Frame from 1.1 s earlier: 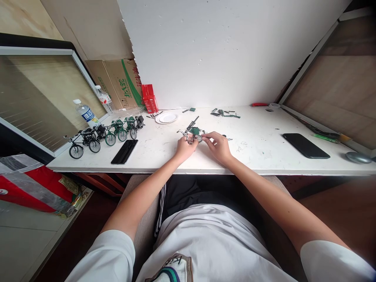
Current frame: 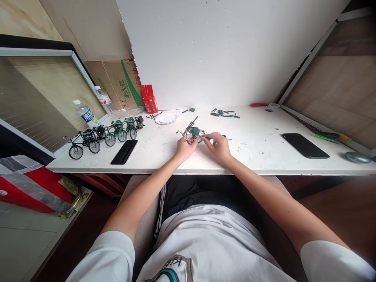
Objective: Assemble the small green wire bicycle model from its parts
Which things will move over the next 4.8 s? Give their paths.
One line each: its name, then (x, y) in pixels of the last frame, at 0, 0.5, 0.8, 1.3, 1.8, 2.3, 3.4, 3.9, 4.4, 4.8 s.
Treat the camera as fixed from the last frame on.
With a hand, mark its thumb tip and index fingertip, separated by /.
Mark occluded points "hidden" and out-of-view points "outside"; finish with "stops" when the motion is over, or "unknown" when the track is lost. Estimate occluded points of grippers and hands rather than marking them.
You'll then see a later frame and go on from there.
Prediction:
right hand: (203, 138)/(201, 138) (205, 135)/(206, 144) (201, 139)/(205, 140) (203, 137)/(207, 145) (202, 139)/(206, 142) (203, 138)/(206, 141) (201, 139)/(206, 141) (202, 139)/(206, 143) stops

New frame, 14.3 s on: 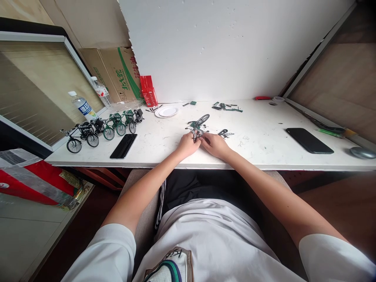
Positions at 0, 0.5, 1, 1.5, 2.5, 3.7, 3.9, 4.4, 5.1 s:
right hand: (201, 139)/(203, 143) (201, 139)/(203, 143) (202, 136)/(204, 143) (203, 133)/(206, 138) (203, 134)/(206, 137) (203, 133)/(209, 137) (203, 132)/(209, 137) (204, 132)/(208, 137) (210, 127)/(208, 134)

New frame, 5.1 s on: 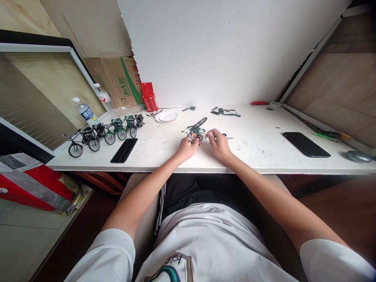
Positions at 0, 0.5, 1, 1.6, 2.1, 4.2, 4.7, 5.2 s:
small thin screwdriver: hidden hidden (205, 135) (206, 135) (223, 125) (233, 137) stops
left hand: (199, 139)/(200, 139) (199, 138)/(200, 138) (200, 136)/(200, 138) (202, 136)/(204, 141) (198, 132)/(200, 139) (189, 130)/(193, 134) stops
right hand: (209, 131)/(207, 138) (210, 130)/(212, 142) (203, 135)/(206, 138) (204, 135)/(206, 138) (224, 121)/(227, 127) unknown

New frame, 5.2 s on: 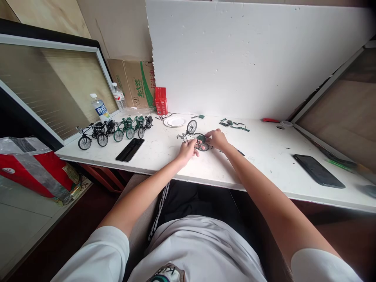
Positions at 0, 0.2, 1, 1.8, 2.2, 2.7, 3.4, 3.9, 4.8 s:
left hand: (197, 138)/(201, 143) (198, 138)/(201, 144) (204, 144)/(204, 152) (203, 142)/(203, 150) (203, 143)/(203, 149) (202, 143)/(202, 150) (203, 143)/(203, 151) (202, 143)/(200, 150) (201, 146)/(202, 152)

